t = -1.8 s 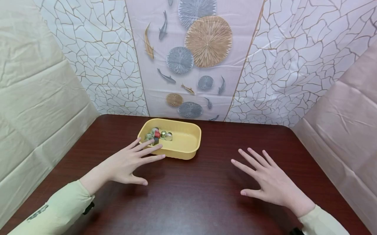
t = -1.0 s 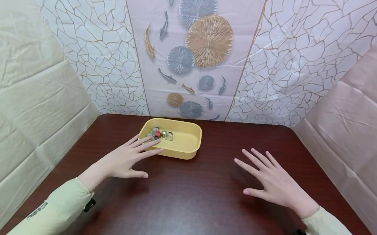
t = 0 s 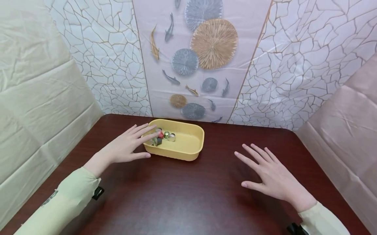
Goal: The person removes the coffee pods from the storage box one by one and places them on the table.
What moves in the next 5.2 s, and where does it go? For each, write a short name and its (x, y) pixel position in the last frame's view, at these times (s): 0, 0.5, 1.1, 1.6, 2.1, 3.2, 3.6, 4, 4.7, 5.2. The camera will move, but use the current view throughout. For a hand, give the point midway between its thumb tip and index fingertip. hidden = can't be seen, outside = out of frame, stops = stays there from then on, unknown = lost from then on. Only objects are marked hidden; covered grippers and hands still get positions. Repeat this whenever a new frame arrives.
left hand: (160, 144) (157, 136) (157, 126) (153, 122) (151, 128) (151, 133) (150, 135) (150, 136) (150, 141) (151, 145)
right hand: (241, 167) (238, 159) (234, 158) (233, 157) (230, 158) (230, 161) (226, 157) (221, 155) (218, 157) (217, 157)

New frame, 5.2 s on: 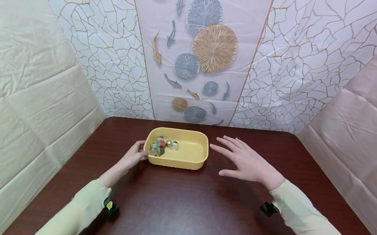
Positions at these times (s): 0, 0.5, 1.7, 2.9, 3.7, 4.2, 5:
yellow plastic storage box: (176, 148) (177, 151) (176, 159) (175, 166) (173, 170) (171, 172) (171, 173)
left hand: (153, 147) (153, 150) (151, 160) (148, 167) (145, 170) (142, 172) (142, 172)
right hand: (218, 159) (217, 159) (214, 158) (205, 155) (179, 144) (159, 147) (155, 158)

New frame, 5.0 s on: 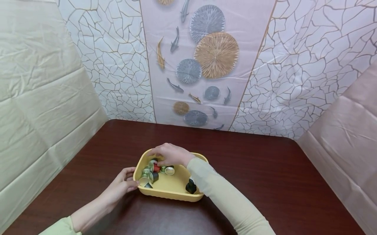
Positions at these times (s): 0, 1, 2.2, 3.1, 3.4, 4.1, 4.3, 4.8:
black coffee pod with silver lid: (154, 163) (156, 163) (160, 158) (169, 154) (172, 156) (185, 157) (187, 157) (195, 156)
right hand: (156, 160) (158, 166) (162, 160) (170, 154) (172, 156) (185, 156) (187, 156) (195, 155)

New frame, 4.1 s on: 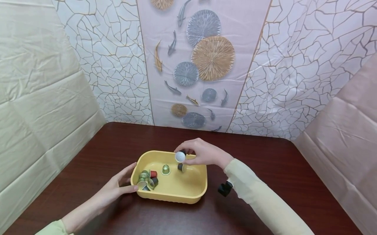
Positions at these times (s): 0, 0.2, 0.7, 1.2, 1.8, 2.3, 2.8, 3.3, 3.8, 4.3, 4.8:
black coffee pod with silver lid: (181, 156) (183, 157) (191, 155) (201, 156) (209, 156) (215, 155) (216, 155) (216, 154) (215, 156) stops
right hand: (183, 157) (185, 158) (193, 157) (202, 157) (211, 156) (216, 156) (219, 155) (218, 154) (217, 155) stops

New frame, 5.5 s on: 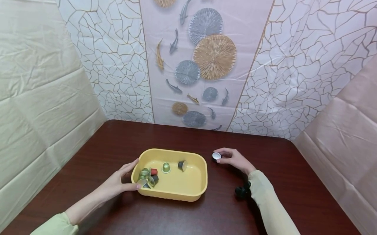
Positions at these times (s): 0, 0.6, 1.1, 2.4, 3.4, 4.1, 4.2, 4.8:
right hand: (219, 156) (219, 155) (219, 154) (207, 142) (177, 142) (160, 152) (158, 154) (154, 167)

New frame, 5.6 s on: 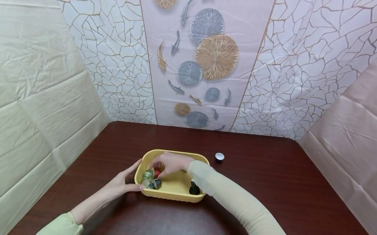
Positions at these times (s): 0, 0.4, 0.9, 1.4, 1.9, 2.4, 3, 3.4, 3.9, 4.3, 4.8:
red coffee pod with silver lid: (157, 172) (157, 172) (160, 164) (165, 151) (177, 142) (189, 139) (202, 138) (210, 137) (220, 141) (227, 144) (231, 148)
right hand: (159, 173) (160, 173) (161, 166) (168, 152) (180, 144) (192, 140) (204, 138) (212, 136) (220, 140) (227, 143) (232, 147)

